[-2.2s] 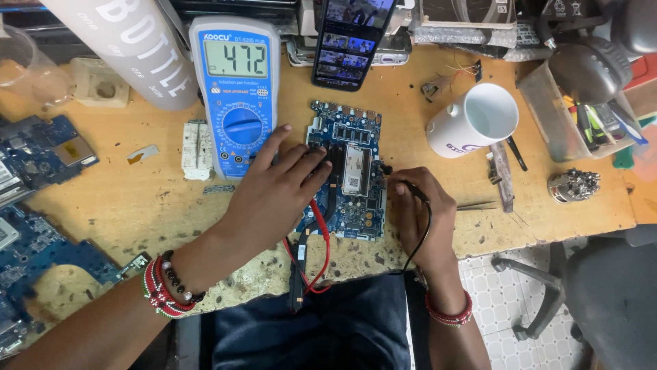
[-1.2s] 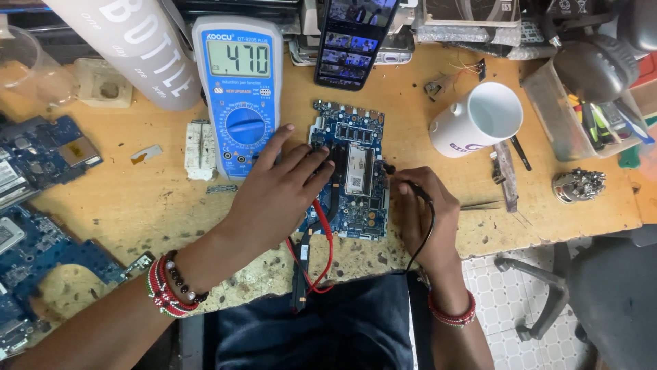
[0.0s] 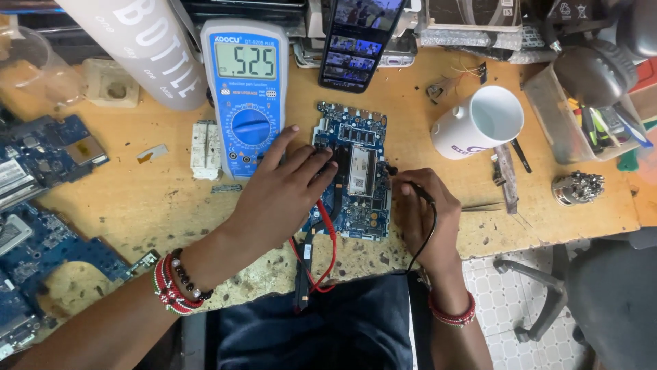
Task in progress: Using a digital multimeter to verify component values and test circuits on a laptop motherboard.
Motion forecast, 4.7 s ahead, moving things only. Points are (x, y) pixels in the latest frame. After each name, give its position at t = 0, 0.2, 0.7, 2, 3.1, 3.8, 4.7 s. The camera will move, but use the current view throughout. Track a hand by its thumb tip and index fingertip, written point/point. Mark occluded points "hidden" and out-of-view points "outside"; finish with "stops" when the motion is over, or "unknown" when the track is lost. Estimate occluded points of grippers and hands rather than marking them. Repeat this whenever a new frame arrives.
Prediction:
left hand: (313, 185)/(334, 167) (312, 188)/(334, 168) (309, 196)/(334, 171) (311, 193)/(335, 171) (310, 190)/(333, 168) (307, 194)/(333, 170) (307, 197)/(332, 171)

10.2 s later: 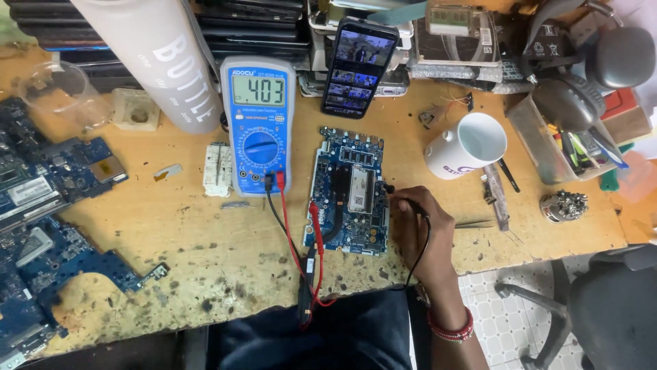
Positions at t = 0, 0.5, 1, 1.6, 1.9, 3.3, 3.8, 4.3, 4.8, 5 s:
black multimeter probe: (418, 209) (413, 208) (390, 208) (391, 215) (388, 222) (394, 224) (393, 227) (397, 226) stops
right hand: (408, 198)/(393, 196) (405, 198)/(391, 193) (384, 205)/(379, 199) (372, 220)/(380, 201) (368, 225)/(375, 206) (380, 217)/(375, 209) (381, 217)/(371, 212) (385, 215)/(376, 210) (387, 219)/(380, 211) (388, 218)/(381, 210)

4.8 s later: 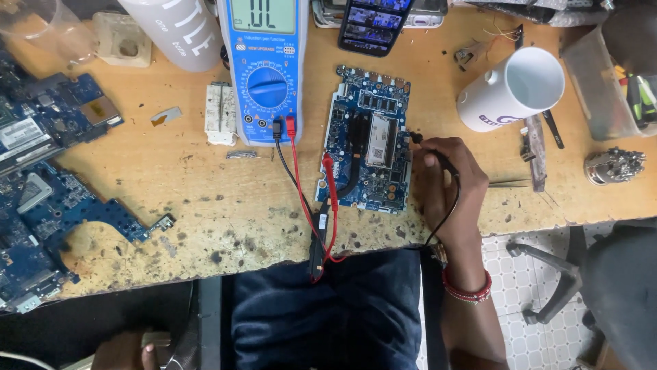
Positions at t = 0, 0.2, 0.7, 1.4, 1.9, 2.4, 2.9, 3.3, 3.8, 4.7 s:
left hand: (156, 330)/(152, 325) (158, 334)/(153, 328) (152, 346)/(146, 321) (156, 342)/(151, 326) (159, 345)/(146, 326) (159, 362)/(160, 331) (336, 157)/(369, 142) (318, 128)/(333, 119) (328, 134)/(336, 135) (342, 149)/(330, 146)
right hand: (432, 155)/(423, 146) (434, 154)/(425, 146) (436, 148)/(422, 143) (432, 152)/(423, 145) (433, 153)/(423, 145) (433, 154)/(422, 148) (432, 156)/(424, 145) (435, 147)/(423, 142) (434, 140)/(419, 136) (425, 141)/(418, 131)

